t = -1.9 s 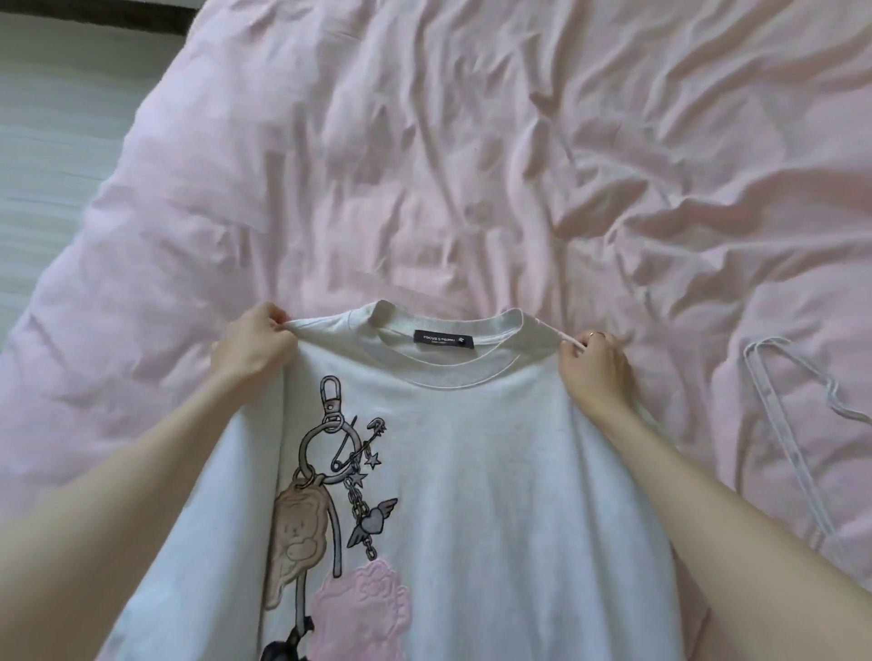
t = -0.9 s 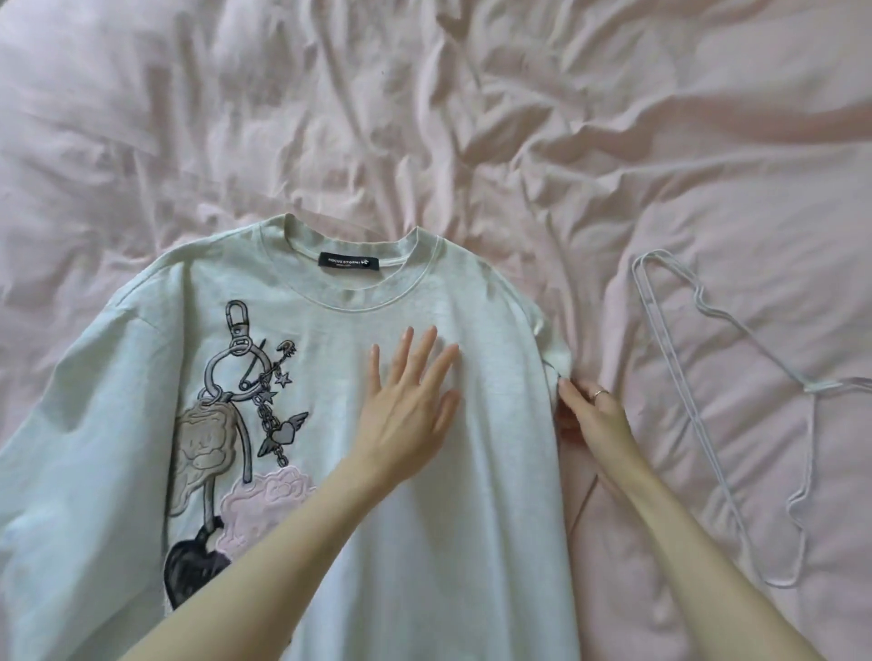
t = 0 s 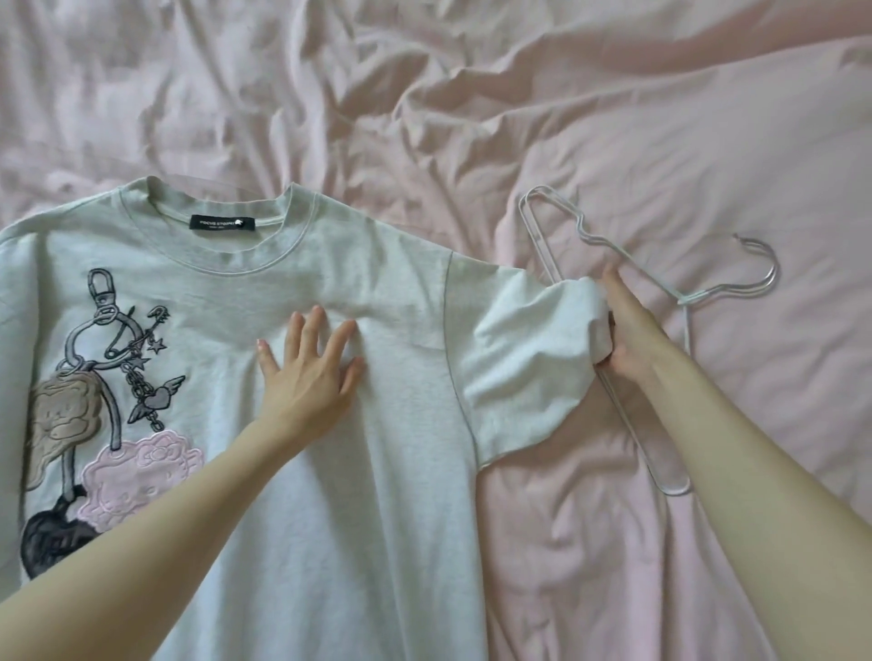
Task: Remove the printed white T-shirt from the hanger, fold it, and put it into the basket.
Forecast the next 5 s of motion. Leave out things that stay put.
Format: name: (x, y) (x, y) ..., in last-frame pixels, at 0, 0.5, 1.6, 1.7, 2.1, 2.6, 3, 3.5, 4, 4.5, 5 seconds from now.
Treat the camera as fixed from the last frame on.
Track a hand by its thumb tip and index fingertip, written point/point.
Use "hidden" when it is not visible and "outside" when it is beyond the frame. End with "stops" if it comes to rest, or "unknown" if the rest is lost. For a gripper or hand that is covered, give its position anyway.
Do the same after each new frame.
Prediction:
white printed T-shirt: (259, 463) (261, 468) (276, 468) (271, 467) (269, 468) (259, 516) (225, 576) (220, 599) (224, 650) outside outside
left hand: (355, 356)/(349, 318) (388, 358)/(381, 315) (425, 379)/(414, 333) (425, 382)/(413, 333) (423, 382)/(414, 333) (406, 457)/(401, 403) (348, 594)/(344, 528) outside/(312, 657) outside outside outside
right hand: (590, 264)/(564, 305) (623, 303)/(594, 321) (636, 373)/(631, 408) (636, 332)/(628, 360) (621, 290)/(616, 302) (540, 461)/(531, 496) (462, 534)/(450, 548) outside outside outside outside

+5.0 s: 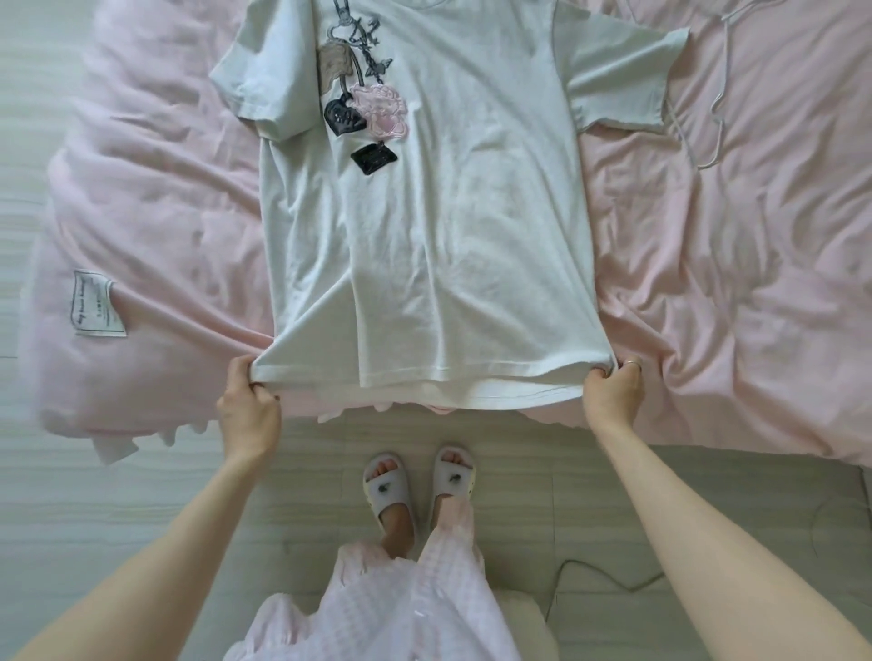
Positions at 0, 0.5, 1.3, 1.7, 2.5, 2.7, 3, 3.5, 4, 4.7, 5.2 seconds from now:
white printed T-shirt: (429, 191) (430, 189) (428, 209) (418, 198) (400, 171) (394, 156) (391, 136) (363, 76) (332, 46) (347, 74) (358, 92)
left hand: (248, 391)/(264, 359) (177, 405)/(173, 374) (156, 434)/(178, 391) (210, 427)/(217, 418) (197, 168)/(212, 172) (226, 94)/(246, 115) (188, 44)/(183, 31) (106, 21)/(125, 41) outside (138, 45)/(138, 49) (138, 58)/(136, 54)
right hand: (606, 371)/(607, 363) (675, 361)/(674, 339) (673, 390)/(646, 362) (606, 381)/(594, 375) (323, 139)/(327, 139) (301, 110)/(308, 104) (288, 82)/(300, 73) (229, 47)/(247, 41) outside (200, 38)/(220, 42) (211, 50)/(229, 59)

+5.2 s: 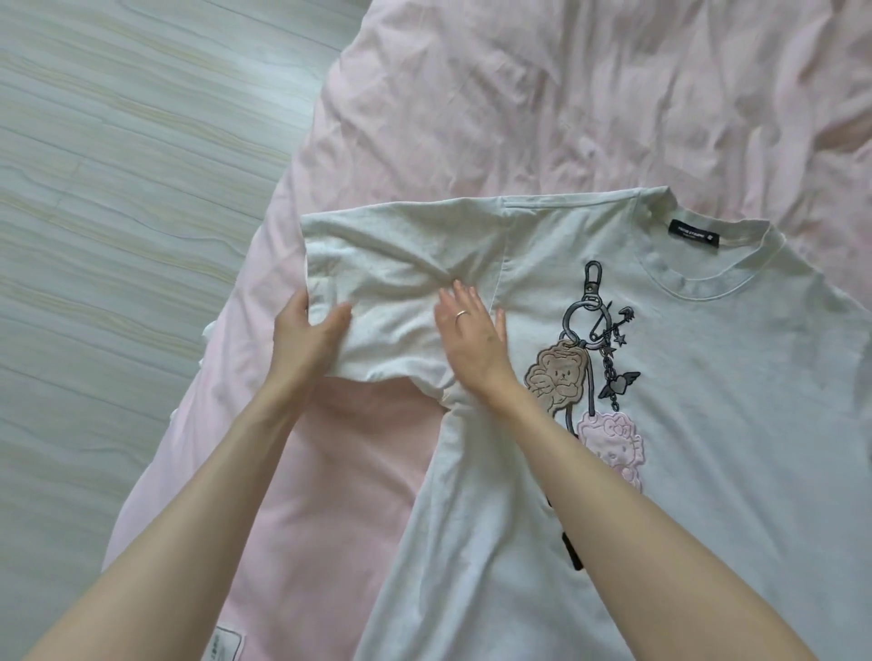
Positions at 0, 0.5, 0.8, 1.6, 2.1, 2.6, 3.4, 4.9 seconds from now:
white printed T-shirt: (640, 470) (665, 505) (660, 500) (663, 482) (653, 480) (645, 511) (649, 590) (641, 620)
left hand: (347, 300)/(343, 283) (602, 407)/(602, 388) (467, 357)/(450, 355) (464, 411)/(455, 415) (440, 414)/(418, 421) (438, 418)/(437, 434) (418, 584)/(406, 590) outside
right hand: (440, 302)/(446, 285) (678, 329)/(610, 345) (620, 352)/(625, 345) (537, 212)/(538, 237) (529, 204)/(539, 201) (485, 431)/(493, 390) (441, 629)/(453, 560) outside

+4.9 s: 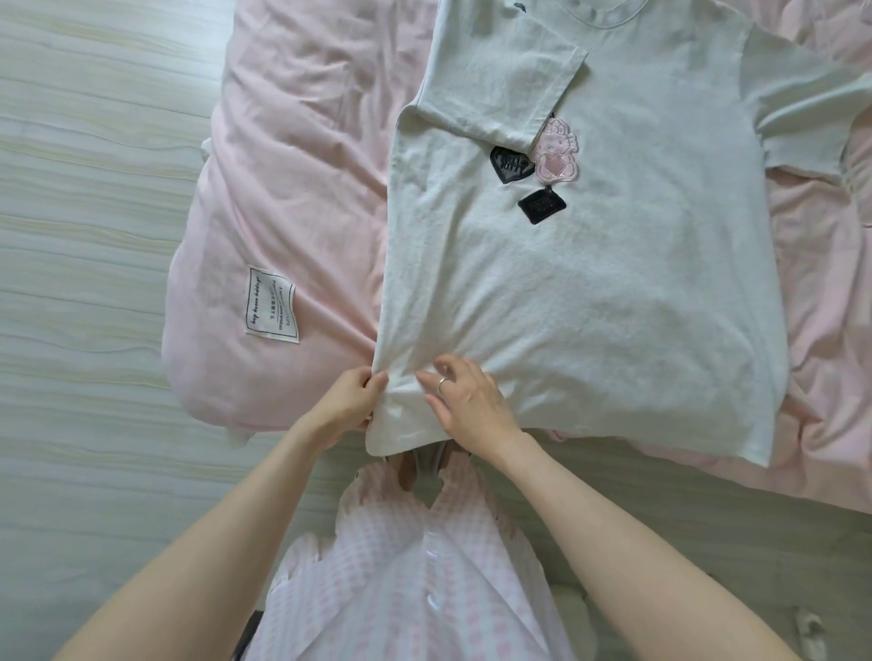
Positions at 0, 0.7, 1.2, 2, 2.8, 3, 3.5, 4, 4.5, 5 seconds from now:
white printed T-shirt: (586, 232) (596, 224) (570, 217) (618, 172) (565, 191) (558, 190) (559, 209) (567, 220) (567, 220) (582, 231)
left hand: (386, 373)/(395, 386) (443, 287)/(446, 271) (648, 220)/(647, 194) (642, 139)/(641, 138) (627, 108)/(623, 129) (615, 109)/(610, 131) (615, 174)/(609, 168) (550, 276)/(535, 253) (427, 341)/(381, 314) (438, 408)/(426, 412)
right hand: (429, 395)/(422, 374) (523, 298)/(511, 289) (776, 190)/(770, 189) (799, 54)/(787, 53) (690, 88)/(697, 59) (670, 83)/(678, 51) (653, 167)/(656, 148) (614, 280)/(598, 249) (644, 361)/(651, 328) (736, 408)/(764, 415)

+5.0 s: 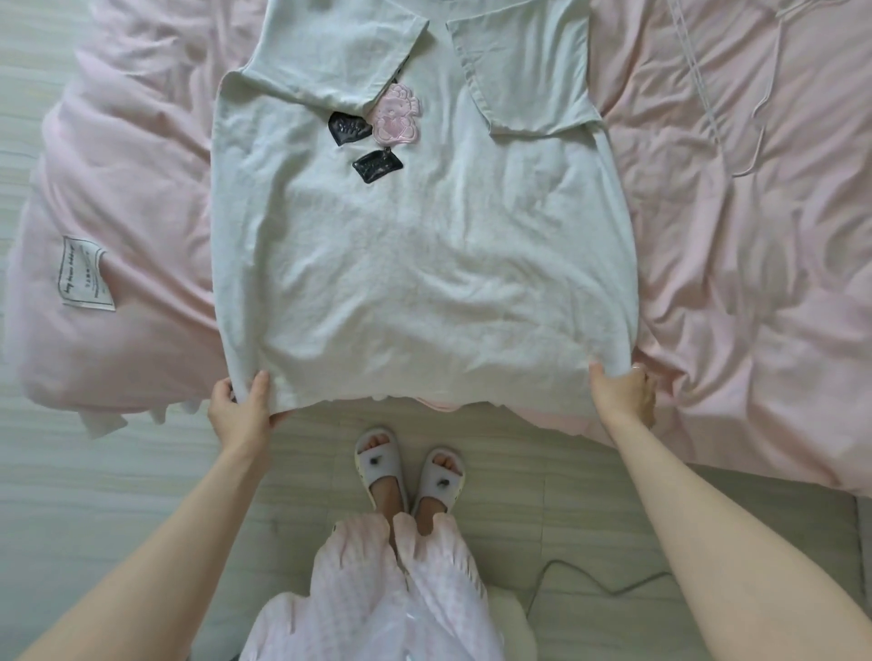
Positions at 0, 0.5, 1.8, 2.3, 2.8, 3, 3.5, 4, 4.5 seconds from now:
white printed T-shirt: (429, 191) (424, 192) outside (424, 0) (432, 54) (430, 61) (421, 44) stops
left hand: (264, 371)/(255, 376) (237, 379)/(238, 369) outside outside outside outside outside (276, 63)/(273, 43) (201, 110)/(202, 125)
right hand: (597, 362)/(633, 370) (605, 392)/(595, 393) outside outside outside outside (442, 9)/(444, 6) (422, 99)/(431, 89) (381, 112)/(390, 97)

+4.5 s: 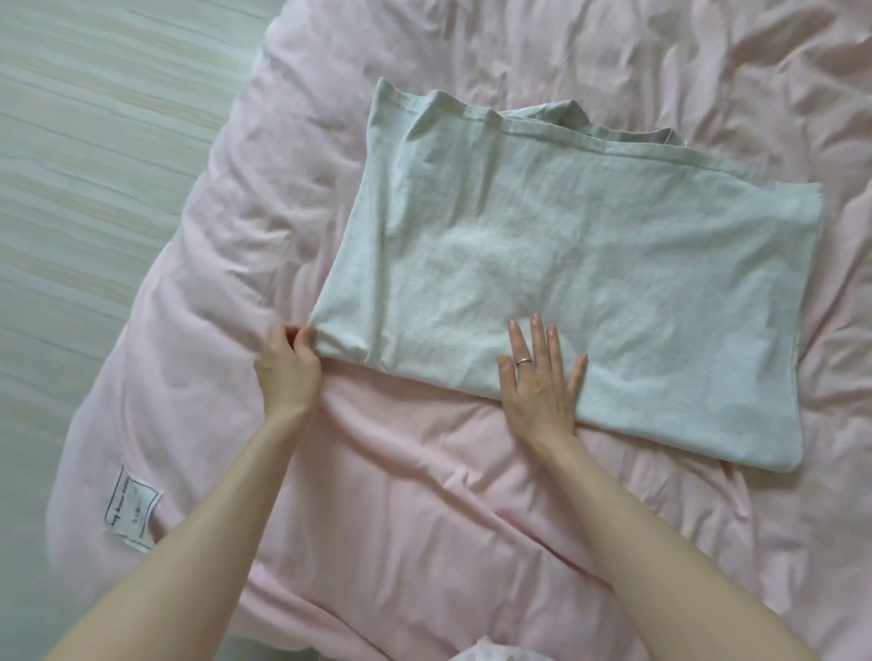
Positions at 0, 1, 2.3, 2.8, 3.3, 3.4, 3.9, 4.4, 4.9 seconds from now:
white printed T-shirt: (572, 279) (517, 263) (477, 253) (459, 254) (462, 256) (463, 260) (456, 243) (461, 245) (473, 398)
left hand: (299, 327)/(296, 333) (517, 365)/(512, 328) (339, 332)/(354, 314) (308, 287)/(324, 308) (329, 316)/(311, 337) (329, 312)/(314, 312) (349, 286)/(352, 295) (366, 313)/(360, 320) (352, 502)/(340, 522)
right hand: (503, 355)/(513, 318) (777, 428)/(766, 430) (416, 268)/(420, 222) (340, 352)/(341, 326) (459, 186)/(453, 204) (460, 156)/(454, 174) (515, 217)/(521, 212) (524, 343)/(522, 351) (566, 527)/(583, 531)

